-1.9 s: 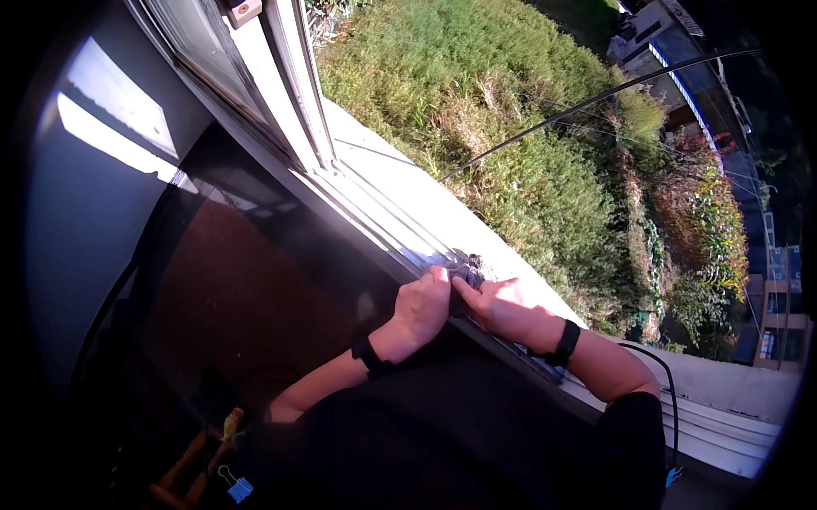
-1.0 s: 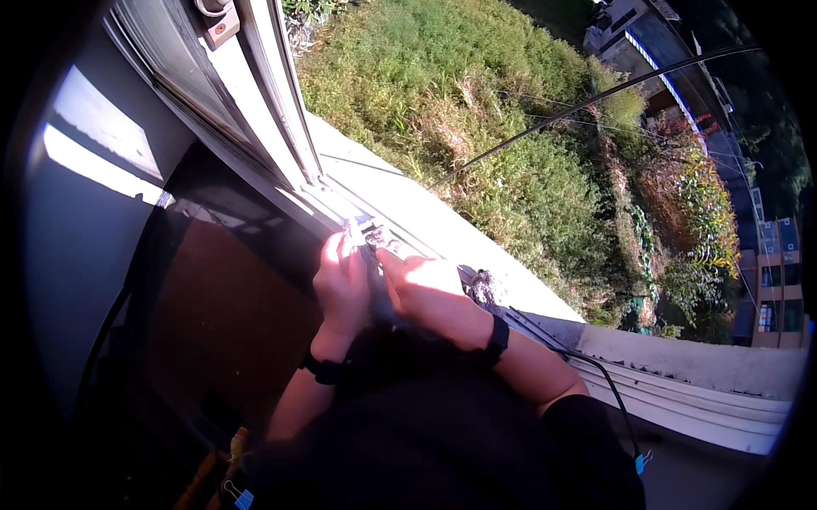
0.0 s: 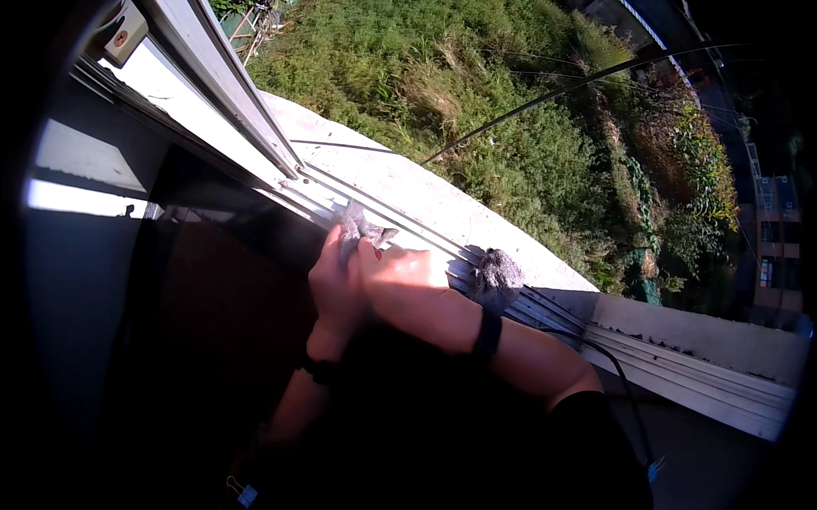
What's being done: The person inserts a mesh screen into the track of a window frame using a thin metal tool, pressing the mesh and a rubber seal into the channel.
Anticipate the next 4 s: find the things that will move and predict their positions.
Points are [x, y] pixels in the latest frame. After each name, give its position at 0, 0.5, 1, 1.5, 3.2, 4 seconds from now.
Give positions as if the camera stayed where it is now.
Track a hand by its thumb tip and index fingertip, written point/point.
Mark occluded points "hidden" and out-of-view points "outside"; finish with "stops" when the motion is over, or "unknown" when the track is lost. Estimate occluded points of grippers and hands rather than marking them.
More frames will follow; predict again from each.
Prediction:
gray cleaning cloth: [360, 237] [455, 281] [509, 305] [401, 269] [462, 265] [564, 328]
left hand: [356, 247]/[341, 227] [457, 294]/[445, 273] [485, 327]/[487, 305] [379, 265]/[374, 241] [454, 271]/[452, 250] [553, 322]/[553, 313]
right hand: [373, 272]/[380, 255] [477, 319]/[468, 295] [529, 335]/[523, 320] [426, 295]/[416, 273] [475, 299]/[477, 280] [565, 359]/[567, 350]

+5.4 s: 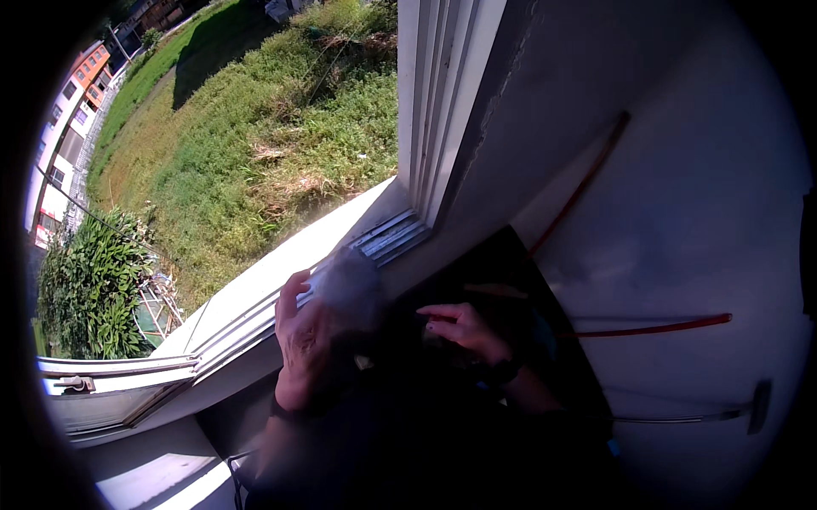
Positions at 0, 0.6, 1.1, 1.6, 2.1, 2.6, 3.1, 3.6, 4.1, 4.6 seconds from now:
gray cleaning cloth: [345, 288] [221, 387] [301, 376] [354, 292] [339, 296] [417, 235] [415, 229] [415, 231] [406, 230] [412, 226]
thin red-handled screwdriver: [431, 316] [418, 299] [405, 297] [439, 296] [433, 287] hidden hidden hidden hidden hidden
left hand: [326, 307]/[329, 297] [190, 416]/[166, 375] [257, 366]/[257, 328] [302, 285]/[309, 272] [314, 256]/[322, 263] [417, 224]/[420, 222] [414, 239]/[418, 224] [410, 255]/[409, 247] [398, 250]/[398, 245] [409, 244]/[407, 239]
right hand: [427, 325]/[417, 309] [429, 311]/[417, 293] [416, 310]/[402, 294] [439, 301]/[431, 289] [435, 303]/[433, 279] [427, 279]/[429, 255] [421, 249]/[425, 244] [423, 248]/[424, 243] [411, 249]/[415, 247] [419, 246]/[420, 243]

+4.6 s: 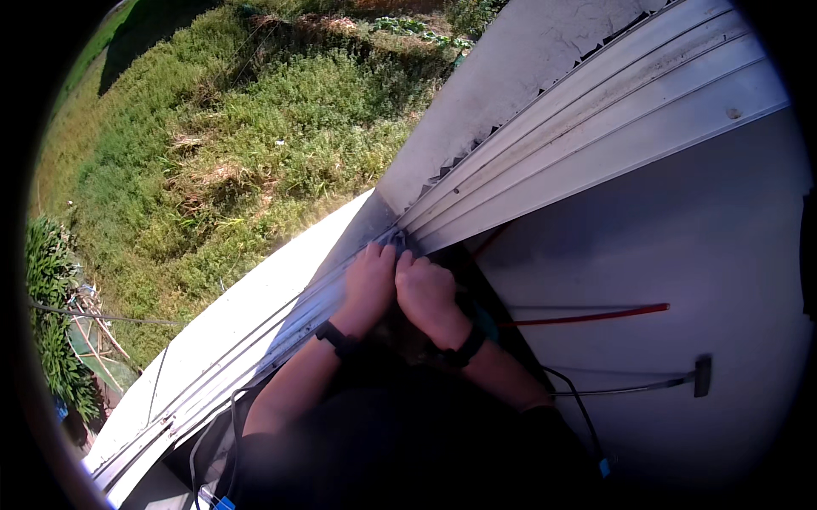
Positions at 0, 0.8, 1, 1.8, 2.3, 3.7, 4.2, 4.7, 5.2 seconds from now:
gray cleaning cloth: [394, 245] [378, 269] [393, 267] [396, 251] [378, 273] [384, 258] [385, 259] [397, 278] [345, 288]
thin red-handled screwdriver: hidden [382, 251] [383, 251] [391, 253] [395, 254] [392, 232] [392, 232] [380, 248] [369, 265]
left hand: [393, 264]/[390, 258] [363, 286]/[363, 283] [371, 284]/[368, 274] [387, 275]/[385, 267] [362, 294]/[361, 286] [364, 279]/[363, 276] [364, 281]/[365, 279] [384, 276]/[384, 270] [342, 317]/[340, 312]
right hand: [409, 269]/[410, 265] [400, 239]/[400, 239] [414, 263]/[414, 257] [412, 271]/[412, 265] [411, 277]/[407, 265] [386, 209]/[385, 205] [393, 217]/[394, 215] [389, 245]/[392, 243] [391, 262]/[391, 264]

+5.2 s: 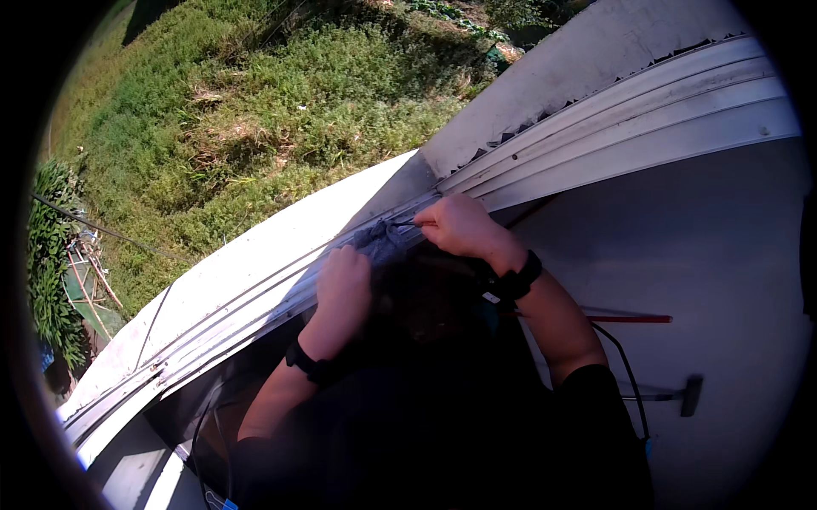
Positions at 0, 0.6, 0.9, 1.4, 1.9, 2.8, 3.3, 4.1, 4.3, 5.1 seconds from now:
gray cleaning cloth: [377, 245] [421, 222] [378, 248] [373, 249] [369, 254] [411, 226] [358, 258] [397, 236] [406, 218] [431, 210]
thin red-handled screwdriver: [406, 223] [440, 216] [403, 231] [393, 239] [434, 221] [426, 226] hidden hidden hidden hidden
left hand: [368, 274]/[367, 268] [411, 253]/[411, 247] [362, 276]/[361, 271] [364, 275]/[364, 269] [365, 266]/[366, 257] [404, 252]/[403, 241] [363, 279]/[353, 265] [437, 230]/[434, 223] [409, 245]/[408, 237] [429, 205]/[428, 196]
right hand: [429, 224]/[429, 226] [448, 242]/[450, 236] [421, 255]/[422, 253] [412, 258]/[412, 256] [442, 238]/[440, 229] [437, 248]/[436, 244] [384, 279]/[377, 270] [452, 231]/[454, 230] [435, 243]/[433, 240] [454, 224]/[455, 223]

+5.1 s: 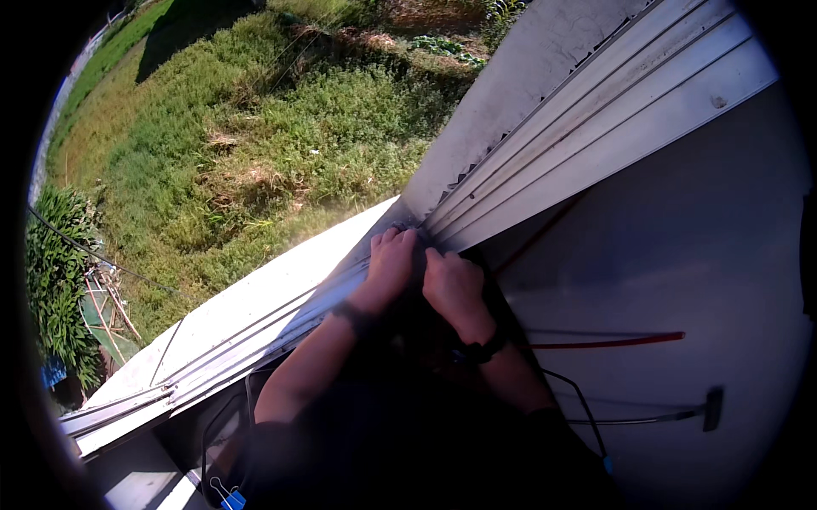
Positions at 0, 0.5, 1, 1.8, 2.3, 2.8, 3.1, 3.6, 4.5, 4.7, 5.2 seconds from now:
gray cleaning cloth: [415, 252] [426, 267] [396, 258] [317, 306] [261, 324] [311, 367] [261, 383] [271, 377] stops
thin red-handled screwdriver: hidden hidden [382, 244] [324, 279] [285, 311] [381, 333] [378, 286] [321, 288] [268, 325] [265, 327] [260, 328]
left hand: [412, 248]/[412, 239] [420, 244]/[420, 239] [386, 272]/[383, 269] [305, 314]/[303, 315] [278, 331]/[267, 326] [285, 372]/[288, 362] [226, 386]/[235, 382] [248, 358]/[242, 343] stops
right hand: [432, 265]/[434, 264] [401, 227]/[406, 225] [380, 231]/[383, 230] [326, 276]/[328, 274] [290, 310]/[290, 308] [388, 335]/[381, 329] [392, 290]/[385, 283] [333, 289]/[330, 287] [285, 324]/[277, 318] [283, 328]/[276, 323] [280, 328]/[271, 327]

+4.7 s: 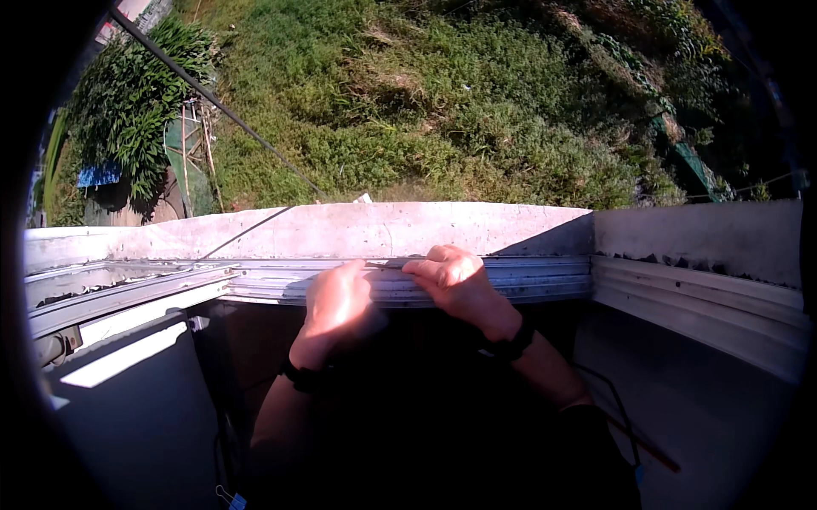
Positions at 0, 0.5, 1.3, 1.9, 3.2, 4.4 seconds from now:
gray cleaning cloth: [374, 321] [372, 320] [365, 318] [374, 318] [384, 306] [317, 263]
thin red-handled screwdriver: [397, 266] [391, 266] [431, 274] [387, 267] [412, 262] [340, 269]
left hand: [359, 280]/[362, 265] [354, 278]/[355, 261] [340, 282]/[337, 262] [356, 282]/[352, 261] [362, 282]/[367, 265] [323, 286]/[312, 272]
right hand: [417, 278]/[412, 269] [415, 277]/[405, 272] [452, 289]/[443, 280] [415, 281]/[401, 274] [436, 277]/[431, 263] [366, 284]/[350, 270]

